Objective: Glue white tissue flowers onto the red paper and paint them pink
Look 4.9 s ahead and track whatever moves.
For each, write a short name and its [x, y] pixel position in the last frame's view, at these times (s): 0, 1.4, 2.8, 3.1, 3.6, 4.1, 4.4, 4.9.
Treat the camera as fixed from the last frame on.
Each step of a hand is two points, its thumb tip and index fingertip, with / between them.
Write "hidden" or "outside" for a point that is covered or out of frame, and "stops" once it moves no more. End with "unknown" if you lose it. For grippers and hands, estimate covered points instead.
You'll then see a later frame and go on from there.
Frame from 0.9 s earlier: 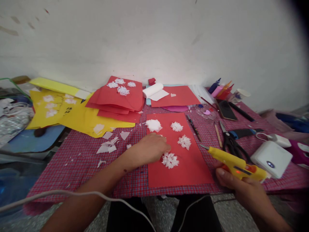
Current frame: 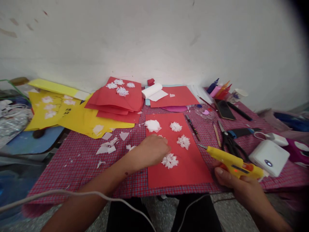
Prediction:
yellow hot glue gun: [235, 165] [234, 164] [232, 162] [266, 161] [272, 161] [272, 162] [268, 162] [249, 169]
small white tissue piece: hidden hidden hidden [137, 157] [137, 157] [139, 157] [148, 153] [165, 145]
left hand: [163, 150]/[161, 155] [161, 152]/[161, 155] [159, 139]/[162, 140] [159, 128]/[153, 132] [125, 149]/[128, 151] [140, 159]/[138, 160] [141, 155]/[139, 160] [164, 152]/[163, 154]
right hand: [216, 168]/[215, 168] [217, 166]/[214, 166] [216, 166]/[213, 165] [244, 164]/[237, 160] [251, 160]/[248, 158] [250, 161]/[244, 158] [253, 164]/[244, 158] [240, 177]/[228, 173]

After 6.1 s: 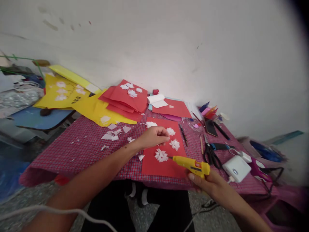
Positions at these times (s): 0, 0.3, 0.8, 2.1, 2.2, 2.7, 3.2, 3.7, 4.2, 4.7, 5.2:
yellow hot glue gun: [192, 166] [184, 165] [181, 164] [179, 161] [180, 161] [182, 159] stops
small white tissue piece: [161, 142] [164, 141] [169, 140] hidden hidden [164, 151] [165, 153] stops
left hand: [169, 140]/[167, 139] [168, 139]/[168, 137] [166, 141]/[168, 141] [164, 147]/[166, 148] [164, 148]/[166, 149] [163, 151]/[163, 152] [162, 153]/[164, 154] stops
right hand: [189, 175]/[188, 180] [182, 174]/[186, 182] [178, 170]/[183, 180] [177, 168]/[183, 177] [177, 167]/[182, 177] [178, 165]/[180, 172] [177, 167]/[183, 176] [177, 165]/[180, 172] [177, 166]/[184, 176] [177, 165]/[184, 175] [178, 165]/[182, 173]

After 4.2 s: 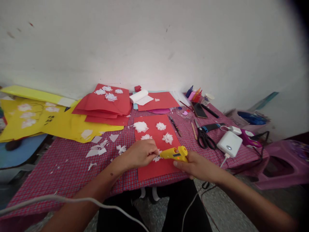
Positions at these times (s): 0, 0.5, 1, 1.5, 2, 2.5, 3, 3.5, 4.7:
yellow hot glue gun: [175, 153] [174, 153] [175, 152] [175, 152] [176, 153] [176, 154] [176, 153] [177, 153] [199, 148]
left hand: [157, 155]/[157, 158] [155, 154]/[156, 156] [156, 154]/[156, 156] [156, 155]/[156, 158] [155, 156]/[155, 160] [152, 157]/[158, 156] [154, 156]/[154, 158] [155, 157]/[154, 158] [148, 158]/[157, 159]
right hand: [173, 163]/[181, 170] [172, 162]/[181, 170] [173, 162]/[179, 168] [173, 161]/[181, 168] [173, 162]/[182, 170] [174, 163]/[185, 172] [174, 162]/[185, 173] [175, 163]/[186, 172] [195, 152]/[191, 157]

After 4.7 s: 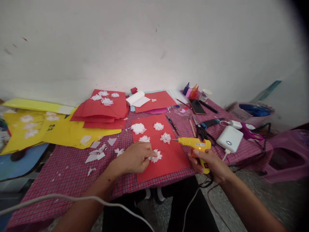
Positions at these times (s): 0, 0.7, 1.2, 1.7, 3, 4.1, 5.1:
yellow hot glue gun: [196, 146] [197, 145] [197, 145] [196, 145] [196, 145] [197, 147] [183, 147]
small white tissue piece: hidden [133, 166] [133, 166] [132, 168] [131, 168] [130, 146] [152, 143]
left hand: [145, 159]/[155, 160] [129, 153]/[133, 155] [126, 165]/[132, 160] [129, 169]/[132, 168] [130, 168]/[130, 170] [128, 146]/[132, 143] [151, 143]/[153, 145]
right hand: [192, 150]/[189, 156] [194, 150]/[191, 155] [192, 149]/[191, 155] [191, 149]/[189, 155] [192, 151]/[191, 158] [194, 150]/[189, 160] [183, 152]/[182, 161]

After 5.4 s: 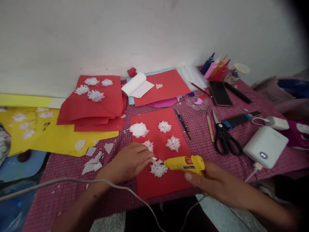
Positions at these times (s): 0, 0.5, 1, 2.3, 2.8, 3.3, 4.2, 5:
yellow hot glue gun: [186, 164] [180, 164] [180, 163] [181, 164] [181, 164] [181, 164] [211, 162] [214, 161]
small white tissue piece: [154, 159] [153, 160] [153, 160] [153, 161] [154, 160] [154, 160] [162, 164] hidden
left hand: [151, 160]/[153, 159] [150, 161]/[151, 159] [150, 161]/[151, 159] [150, 162]/[152, 161] [150, 161]/[152, 161] [149, 162]/[151, 161] [154, 161]/[155, 163] [155, 162]/[156, 164]
right hand: [186, 176]/[177, 174] [179, 175]/[174, 177] [180, 174]/[174, 176] [180, 174]/[177, 178] [180, 174]/[186, 183] [180, 175]/[185, 183] [209, 169]/[206, 181] [212, 170]/[209, 182]

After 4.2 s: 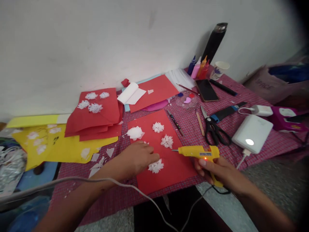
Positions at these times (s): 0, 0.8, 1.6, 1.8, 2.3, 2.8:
yellow hot glue gun: [201, 153] [203, 153] [203, 153] [203, 153] [203, 153] [206, 149]
left hand: [150, 159]/[152, 161] [152, 160]/[153, 162] [145, 161]/[150, 161] [146, 164]/[153, 163] [133, 155]/[144, 155] [103, 141]/[100, 145]
right hand: [198, 160]/[199, 172] [200, 160]/[201, 172] [200, 160]/[201, 172] [200, 160]/[200, 172] [200, 159]/[200, 171] [203, 154]/[199, 161]

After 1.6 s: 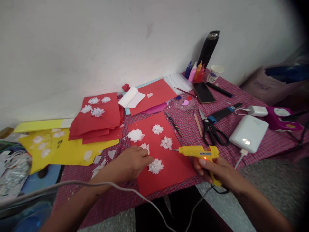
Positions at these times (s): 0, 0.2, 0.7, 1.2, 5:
left hand: [145, 162]/[150, 162] [146, 165]/[153, 164] [133, 156]/[143, 156] [105, 143]/[102, 147] [136, 157]/[144, 149]
right hand: [198, 160]/[199, 172] [197, 160]/[199, 171] [197, 159]/[198, 170] [200, 154]/[197, 161] unknown

